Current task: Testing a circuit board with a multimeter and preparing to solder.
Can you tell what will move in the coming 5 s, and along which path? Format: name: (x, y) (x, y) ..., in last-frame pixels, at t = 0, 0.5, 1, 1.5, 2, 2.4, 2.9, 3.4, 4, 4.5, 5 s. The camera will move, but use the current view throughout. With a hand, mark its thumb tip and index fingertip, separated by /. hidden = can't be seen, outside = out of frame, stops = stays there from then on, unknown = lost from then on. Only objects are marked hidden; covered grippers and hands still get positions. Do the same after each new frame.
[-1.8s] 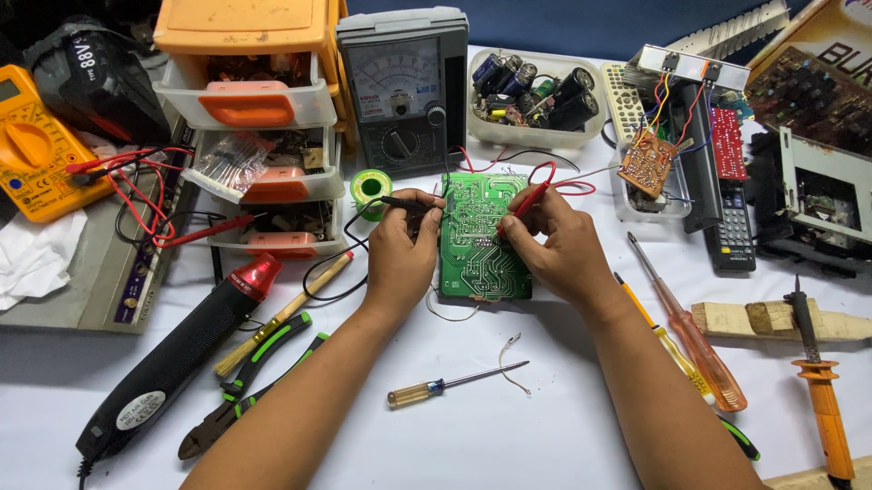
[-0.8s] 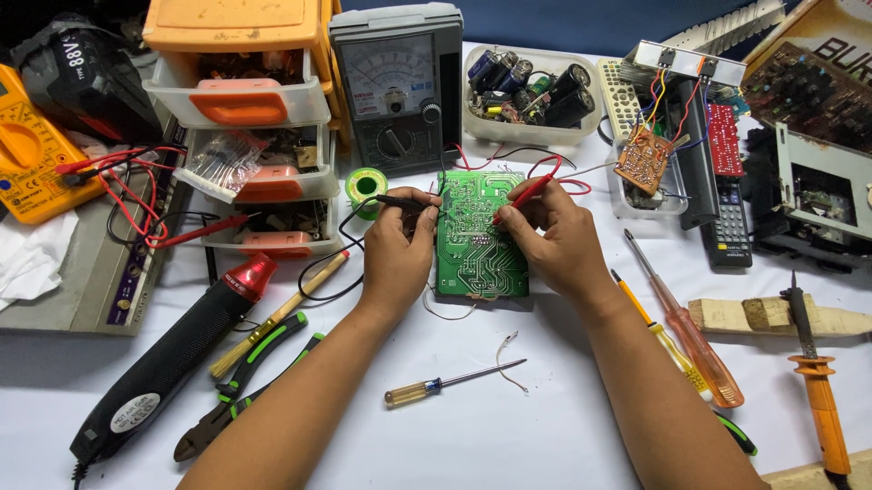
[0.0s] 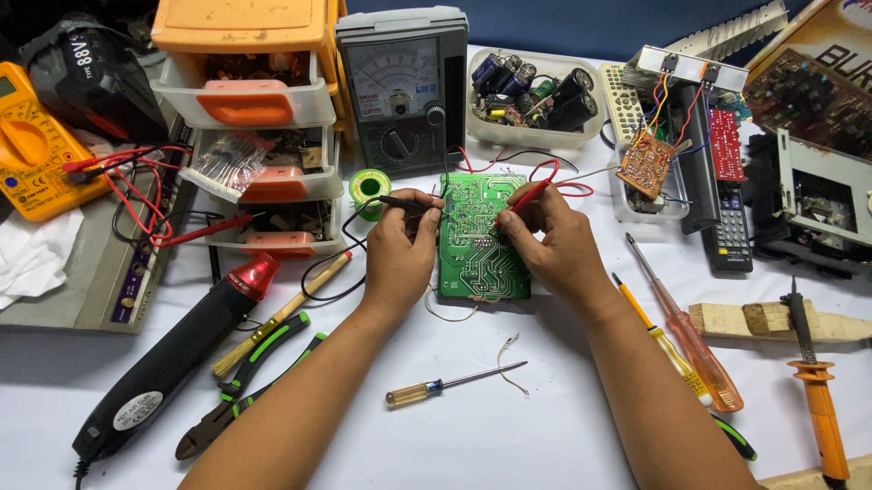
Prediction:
red multimeter probe: (529, 196) (527, 196) (526, 193) (524, 195) (528, 195) (528, 193) (542, 190) stops
right hand: (505, 214)/(511, 200) (506, 214)/(510, 199) (505, 215)/(508, 199) (505, 215)/(508, 201) (507, 212)/(510, 199) (505, 213)/(509, 198) (518, 205)/(524, 191) stops

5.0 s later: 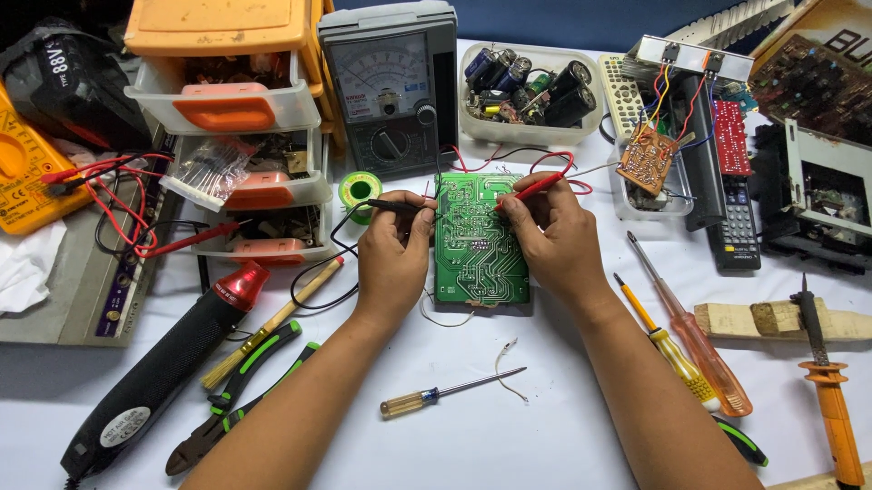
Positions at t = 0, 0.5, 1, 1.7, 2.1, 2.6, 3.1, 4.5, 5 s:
red multimeter probe: (537, 186) (536, 186) (540, 186) (536, 197) (539, 198) (538, 199) (535, 195) (549, 189) (556, 184)
right hand: (510, 201)/(518, 187) (511, 201)/(517, 189) (511, 202)/(518, 190) (512, 218)/(516, 206) (516, 218)/(517, 207) (517, 222)/(519, 209) (514, 222)/(518, 209) (526, 210)/(529, 199) (532, 201)/(536, 193)

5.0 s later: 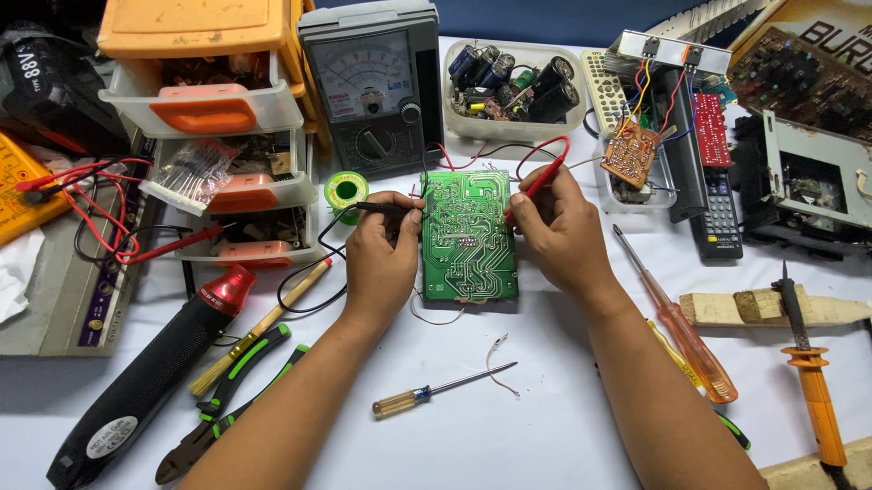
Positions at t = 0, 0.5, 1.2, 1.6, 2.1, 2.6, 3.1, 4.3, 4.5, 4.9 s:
right hand: (517, 197)/(521, 189) (517, 196)/(521, 188) (518, 197)/(523, 190) (518, 197)/(521, 190) (517, 196)/(522, 189) (516, 197)/(521, 189) (529, 179)/(535, 174) (521, 185)/(530, 178) stops

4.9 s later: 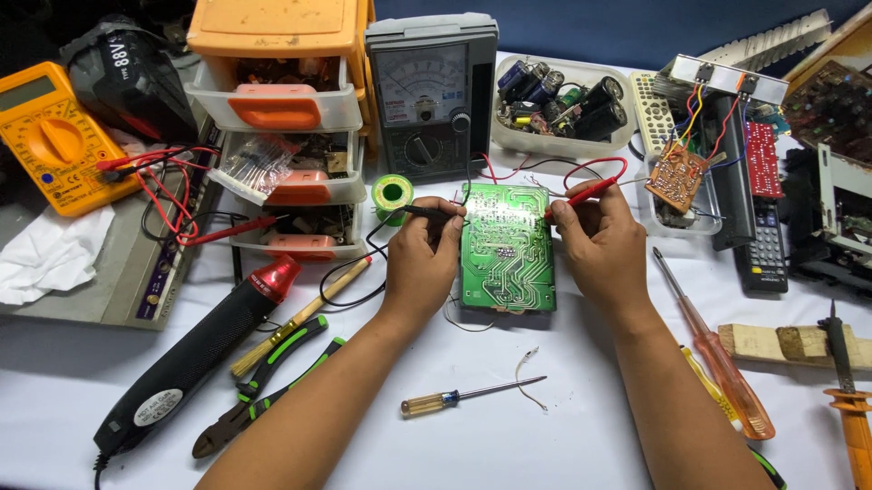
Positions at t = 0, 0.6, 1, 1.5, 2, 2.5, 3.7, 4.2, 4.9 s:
red multimeter probe: (587, 193) (589, 192) (587, 193) (577, 197) (577, 196) (571, 198) (569, 201) stops
right hand: (560, 202)/(570, 196) (561, 203)/(570, 195) (559, 202)/(568, 197) (546, 210)/(555, 200) (547, 206)/(558, 198) (542, 208)/(554, 200) (542, 210)/(553, 201) (549, 216)/(558, 208) (543, 222)/(553, 212)

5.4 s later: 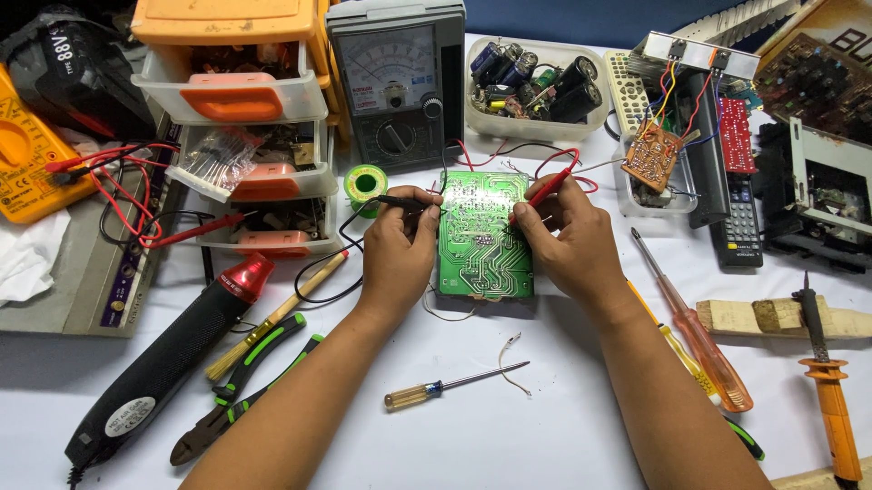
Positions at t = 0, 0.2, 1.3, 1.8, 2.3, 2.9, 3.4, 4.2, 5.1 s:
red multimeter probe: (548, 188) (547, 188) (546, 186) (545, 185) (545, 185) (544, 184) (544, 185) (545, 184) (533, 197)
right hand: (520, 207)/(529, 196) (520, 207)/(530, 197) (519, 205)/(529, 196) (519, 204)/(529, 195) (518, 205)/(528, 195) (516, 205)/(527, 195) (516, 204)/(526, 194) (517, 204)/(528, 195) (503, 217)/(512, 206)

